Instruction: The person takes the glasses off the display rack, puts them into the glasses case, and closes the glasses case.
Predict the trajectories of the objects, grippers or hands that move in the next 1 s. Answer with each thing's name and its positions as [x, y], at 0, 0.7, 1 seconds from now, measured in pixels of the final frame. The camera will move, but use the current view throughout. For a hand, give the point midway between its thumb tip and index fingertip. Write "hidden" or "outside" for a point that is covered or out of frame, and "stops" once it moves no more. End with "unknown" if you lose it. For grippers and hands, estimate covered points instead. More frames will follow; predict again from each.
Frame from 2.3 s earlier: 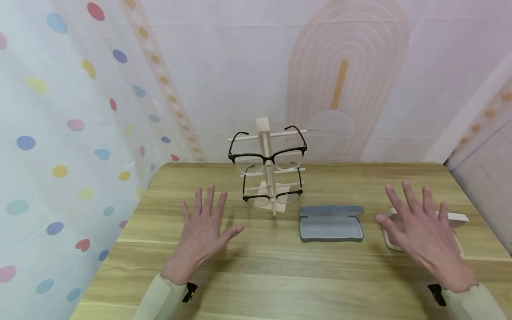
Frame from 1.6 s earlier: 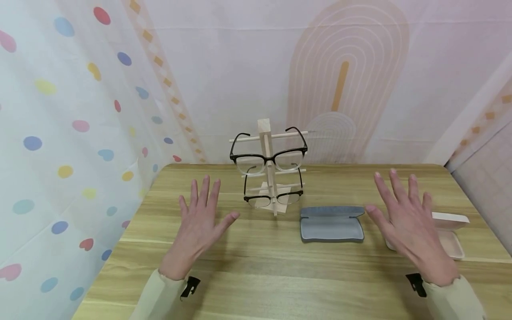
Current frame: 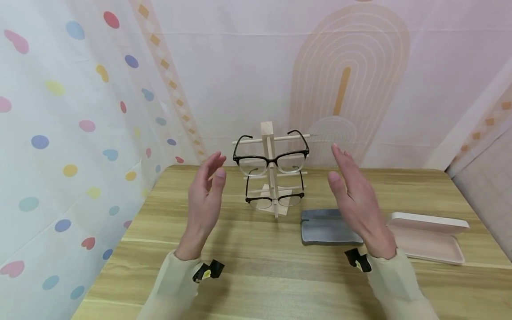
left hand: [211, 160] [217, 152] [219, 152]
right hand: [319, 158] [307, 145] [301, 143]

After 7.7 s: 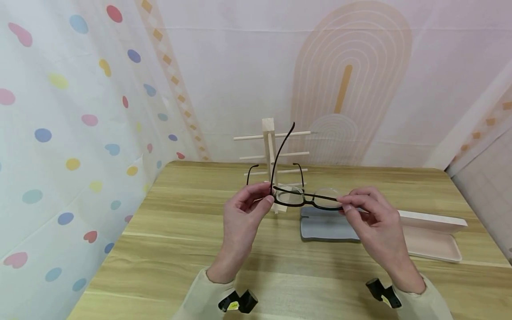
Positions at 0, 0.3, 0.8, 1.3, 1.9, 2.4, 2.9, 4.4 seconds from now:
black-framed glasses: [308, 200] [308, 201] [307, 200] [307, 201] [306, 202] [307, 203] [307, 204] [320, 219]
left hand: [260, 192] [259, 192] [260, 190] [259, 190] [262, 194] [265, 200] [266, 202] [273, 220]
right hand: [329, 205] [328, 205] [327, 206] [326, 206] [326, 206] [327, 205] [326, 205] [339, 216]

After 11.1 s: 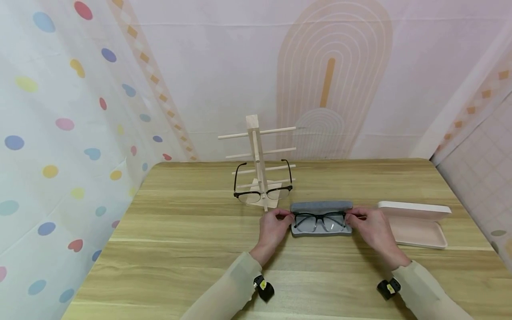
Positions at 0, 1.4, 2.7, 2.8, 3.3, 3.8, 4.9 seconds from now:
left hand: [281, 215] [279, 204] [286, 205] [286, 206] [287, 210] [287, 214] [287, 219]
right hand: [334, 215] [342, 203] [329, 204] [329, 205] [329, 210] [329, 214] [328, 219]

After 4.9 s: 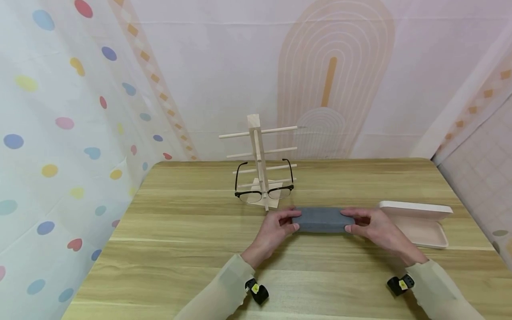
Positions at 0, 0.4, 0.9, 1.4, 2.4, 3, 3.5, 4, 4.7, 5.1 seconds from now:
left hand: [288, 219] [288, 223] [288, 220] [287, 220] [270, 222] [246, 219] [226, 209] [216, 198] [215, 189] [214, 187]
right hand: [329, 218] [329, 221] [329, 222] [333, 216] [331, 212] [321, 210] [308, 202] [297, 195] [285, 186] [283, 181]

